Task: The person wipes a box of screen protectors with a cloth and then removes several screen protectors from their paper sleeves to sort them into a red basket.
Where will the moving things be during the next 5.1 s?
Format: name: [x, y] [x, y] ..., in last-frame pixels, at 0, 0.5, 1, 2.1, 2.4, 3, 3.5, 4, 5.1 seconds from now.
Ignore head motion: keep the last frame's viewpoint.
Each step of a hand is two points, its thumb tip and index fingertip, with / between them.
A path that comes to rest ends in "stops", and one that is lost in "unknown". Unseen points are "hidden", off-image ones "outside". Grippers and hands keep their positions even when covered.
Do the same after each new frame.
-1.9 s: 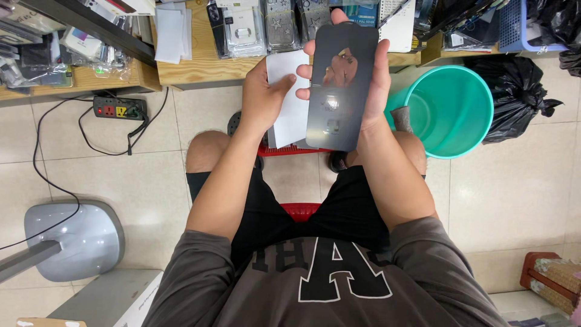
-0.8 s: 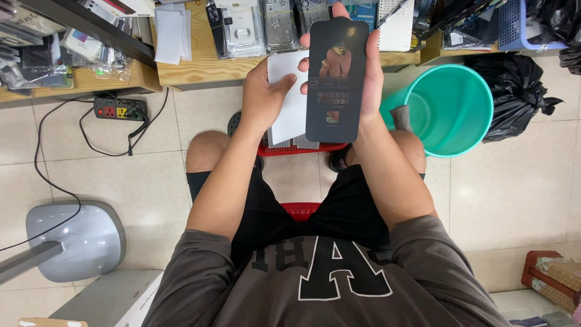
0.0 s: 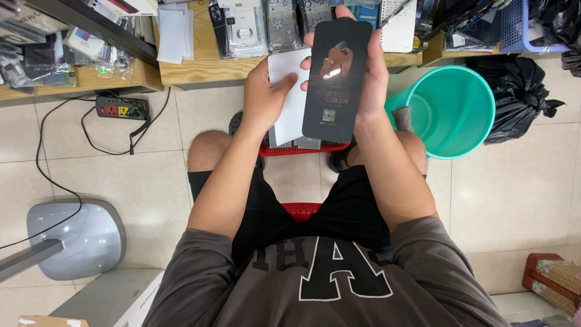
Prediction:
black glass screen protector: [337, 81] [324, 80] [316, 86] [249, 61] [265, 68] [270, 75] [251, 65] [286, 94] [297, 102]
white paper sleeve: [290, 96] [300, 102] [303, 142] [268, 127] [276, 133] [272, 140] [265, 133] [284, 153] [289, 156]
left hand: [294, 74]/[295, 62] [303, 75]/[309, 69] [297, 73]/[301, 71] [210, 44]/[268, 34] [230, 48]/[281, 41] [237, 51]/[269, 39] [211, 41]/[267, 37] [260, 63]/[299, 64] [279, 78]/[312, 80]
right hand: [377, 34]/[338, 9] [324, 46]/[338, 25] [319, 50]/[330, 35] [283, 120]/[264, 111] [312, 98]/[287, 72] [271, 145]/[252, 96] [266, 148]/[244, 108] [293, 128]/[276, 79] [306, 112]/[292, 57]

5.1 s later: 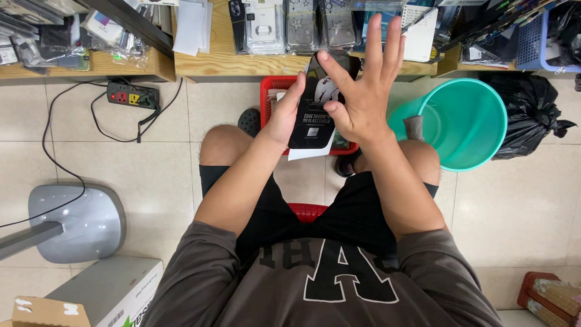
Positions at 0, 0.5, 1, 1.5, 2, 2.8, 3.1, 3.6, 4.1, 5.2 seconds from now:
black glass screen protector: [320, 100] [324, 100] [337, 70] [384, 67] [403, 55] [392, 54] [393, 53] [368, 64] [323, 109] [290, 127]
white paper sleeve: [307, 153] [315, 155] [315, 111] [322, 92] [327, 79] [321, 78] [322, 82] [328, 112] [323, 109] [290, 127]
left hand: [304, 74]/[337, 79] [301, 72]/[332, 70] [327, 80]/[340, 51] [319, 74]/[326, 68] [323, 79]/[307, 91] [320, 79]/[307, 88] [326, 82]/[314, 88] [337, 91]/[316, 100] [326, 78]/[324, 75] [282, 45]/[283, 38]
right hand: [330, 109]/[321, 54] [326, 100]/[328, 41] [329, 76]/[357, 29] [426, 34]/[407, 18] [453, 29]/[428, 22] [461, 23]/[437, 21] [439, 21]/[424, 24] [400, 46]/[398, 3] [353, 62]/[327, 67] [304, 130]/[304, 126]

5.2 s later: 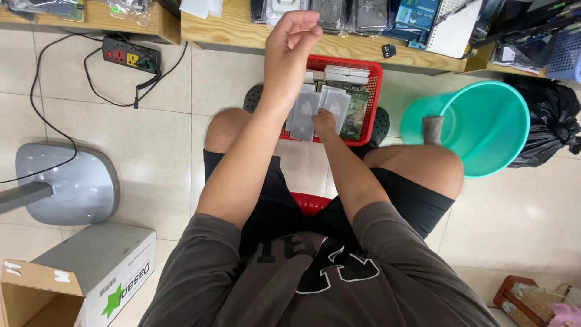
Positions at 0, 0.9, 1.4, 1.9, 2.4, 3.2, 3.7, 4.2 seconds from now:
black glass screen protector: [334, 109] [334, 109] [337, 108] [336, 81] [340, 64] [329, 54] [337, 48] [384, 41]
white paper sleeve: [334, 109] [334, 109] [337, 108] [336, 81] [340, 66] [330, 66] [339, 65] [380, 54]
left hand: [318, 29]/[320, 20] [333, 38]/[334, 29] [345, 51]/[345, 42] [332, 30]/[334, 31] [325, 17]/[321, 27] [317, 19]/[315, 24] [319, 25]/[314, 30] [302, 49]/[309, 53]
right hand: [315, 116]/[315, 111] [317, 120]/[345, 109] [341, 109]/[340, 114] [347, 66]/[339, 63] [328, 93]/[329, 80] [320, 95]/[317, 90] [329, 89]/[326, 82] [348, 83]/[343, 76]

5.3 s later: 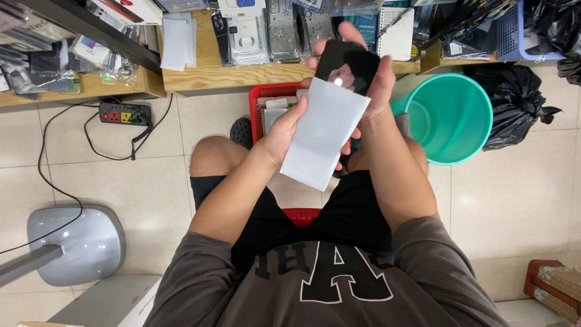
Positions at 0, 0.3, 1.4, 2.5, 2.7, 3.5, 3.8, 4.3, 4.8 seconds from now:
black glass screen protector: [340, 86] [388, 51] [306, 111] [267, 78] [253, 70] [293, 94] [285, 89] [241, 69] [289, 97]
white paper sleeve: [323, 134] [330, 142] [302, 166] [273, 135] [264, 128] [282, 147] [278, 145] [200, 37] [280, 149]
left hand: [302, 94]/[356, 114] [317, 106]/[362, 123] [276, 79]/[328, 79] [232, 54]/[286, 52] [212, 47]/[270, 39] [269, 71]/[314, 68] [258, 65]/[296, 61] [202, 48]/[251, 35] [271, 75]/[304, 70]
right hand: [387, 60]/[340, 29] [451, 12]/outside [333, 59]/[301, 52] [299, 96]/[271, 82] [287, 113]/[263, 103] [312, 92]/[308, 36] [290, 119]/[281, 64] [259, 162]/[239, 123] [298, 106]/[301, 48]

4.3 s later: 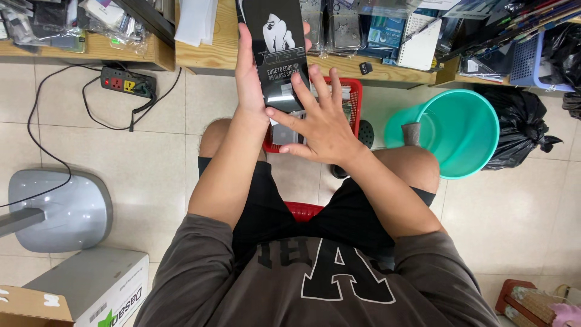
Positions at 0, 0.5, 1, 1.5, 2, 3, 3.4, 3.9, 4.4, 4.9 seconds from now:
black glass screen protector: [277, 55] [323, 91] [303, 73] [283, 61] [328, 99] [327, 105] [326, 101] [324, 97] [326, 98] [323, 94]
white paper sleeve: [241, 14] [305, 143] [286, 125] [266, 102] [304, 147] [328, 58] [326, 55] [317, 48] [324, 50] [317, 41]
left hand: [242, 26]/[294, 21] [309, 65]/[343, 65] [278, 47]/[318, 48] [247, 31]/[310, 34] [317, 70]/[338, 61] [312, 72]/[334, 61] [313, 74]/[329, 60] [302, 68]/[331, 60] [310, 70]/[334, 60] [300, 59]/[346, 66]
right hand: [280, 152]/[266, 110] [332, 101]/[348, 43] [289, 145]/[280, 94] [286, 164]/[267, 125] [332, 106]/[344, 46] [331, 120]/[324, 68] [324, 121]/[330, 60] [349, 95]/[360, 40] [343, 102]/[344, 50] [379, 55]/[375, 54]

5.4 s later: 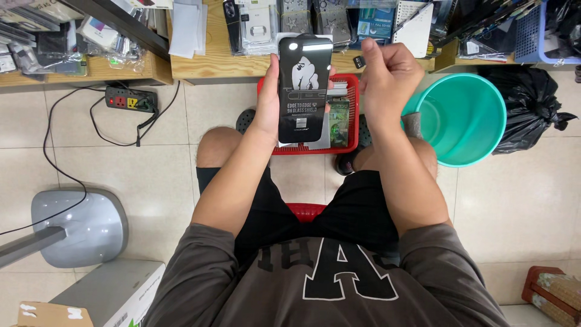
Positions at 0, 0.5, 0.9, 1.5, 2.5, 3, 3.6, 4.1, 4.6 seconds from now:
black glass screen protector: [303, 90] [328, 70] [339, 64] [372, 70] [368, 82] [370, 85] [357, 80] [362, 87] [358, 84]
white paper sleeve: [301, 36] [320, 65] [322, 82] [316, 102] [315, 102] stops
left hand: [274, 56]/[322, 56] [318, 70]/[332, 57] [328, 79]/[335, 66] [298, 64]/[332, 66] [314, 79]/[331, 65] [309, 76]/[328, 73] [308, 70]/[330, 63] [309, 70]/[332, 64] [309, 70]/[324, 66]
right hand: [367, 39]/[371, 66] [324, 66]/[344, 35] [347, 47]/[357, 30] [422, 23]/outside [421, 29]/[377, 21] [421, 29]/[383, 21] [398, 31]/[367, 26] [410, 28]/[373, 19] [408, 29]/[363, 25]

